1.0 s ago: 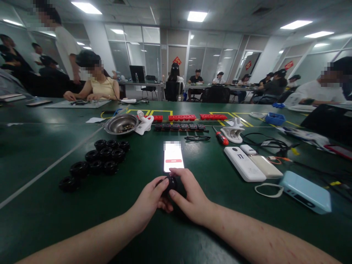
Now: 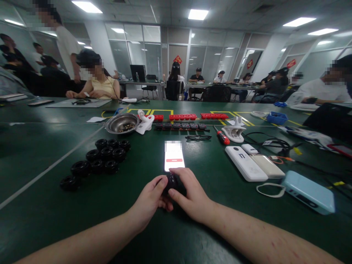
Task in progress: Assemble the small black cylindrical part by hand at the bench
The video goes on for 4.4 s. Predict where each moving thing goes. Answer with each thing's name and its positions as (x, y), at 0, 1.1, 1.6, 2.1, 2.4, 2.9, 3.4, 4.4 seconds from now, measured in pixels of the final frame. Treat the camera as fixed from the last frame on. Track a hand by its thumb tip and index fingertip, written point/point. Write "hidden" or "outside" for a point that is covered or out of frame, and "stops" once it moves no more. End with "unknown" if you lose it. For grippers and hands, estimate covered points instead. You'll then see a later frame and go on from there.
black cylindrical threaded cable gland: (173, 183) (172, 183) (172, 184) (170, 184) (171, 184) (171, 183) (170, 183) (166, 185)
left hand: (170, 175)/(172, 182) (171, 177)/(172, 180) (170, 178)/(172, 181) (169, 174)/(172, 182) (174, 178)/(174, 181) (171, 177)/(173, 180) (171, 176)/(173, 179) (158, 170)/(171, 181)

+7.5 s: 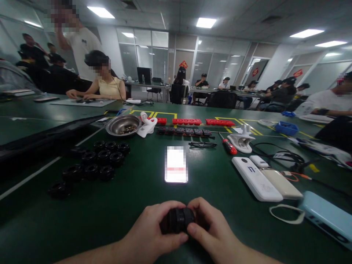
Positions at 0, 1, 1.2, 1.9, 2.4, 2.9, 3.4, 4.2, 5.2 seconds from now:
left hand: (186, 235)/(188, 214) (182, 233)/(185, 209) (183, 228)/(184, 211) (184, 224)/(184, 210) (183, 230)/(183, 213) (182, 223)/(182, 210) (183, 224)/(183, 207) (183, 225)/(183, 207) (183, 228)/(184, 214)
right hand: (187, 226)/(189, 219) (193, 215)/(193, 228) (188, 220)/(188, 222) (188, 224)/(186, 216) (190, 218)/(187, 217) (184, 225)/(185, 214) (186, 222)/(188, 217) (187, 220)/(187, 214) (184, 230)/(188, 214)

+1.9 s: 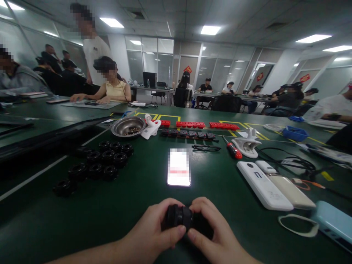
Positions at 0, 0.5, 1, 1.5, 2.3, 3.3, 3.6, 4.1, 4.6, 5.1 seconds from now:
black cylindrical threaded cable gland: (180, 217) (180, 221) (180, 218) (179, 217) (180, 219) (180, 222) (181, 221) (181, 220) (183, 227) (180, 224)
left hand: (186, 229)/(186, 214) (185, 235)/(186, 217) (184, 228)/(184, 214) (185, 229)/(185, 210) (184, 229)/(186, 211) (185, 233)/(186, 218) (185, 234)/(188, 211) (186, 235)/(187, 210) (186, 243)/(190, 218) (186, 233)/(186, 220)
right hand: (190, 228)/(189, 221) (192, 222)/(189, 221) (186, 230)/(187, 219) (188, 227)/(190, 221) (189, 225)/(189, 218) (186, 235)/(190, 219) (190, 222)/(192, 229) (192, 220)/(191, 230) (191, 226)/(190, 223) (186, 241)/(188, 218)

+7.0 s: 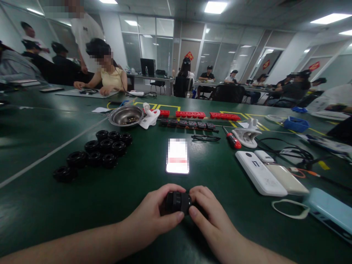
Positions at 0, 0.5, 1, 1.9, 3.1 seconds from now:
right hand: (189, 206)/(188, 210) (189, 206)/(188, 208) (187, 211)/(186, 205) (186, 215)/(187, 204) (185, 219)/(188, 203)

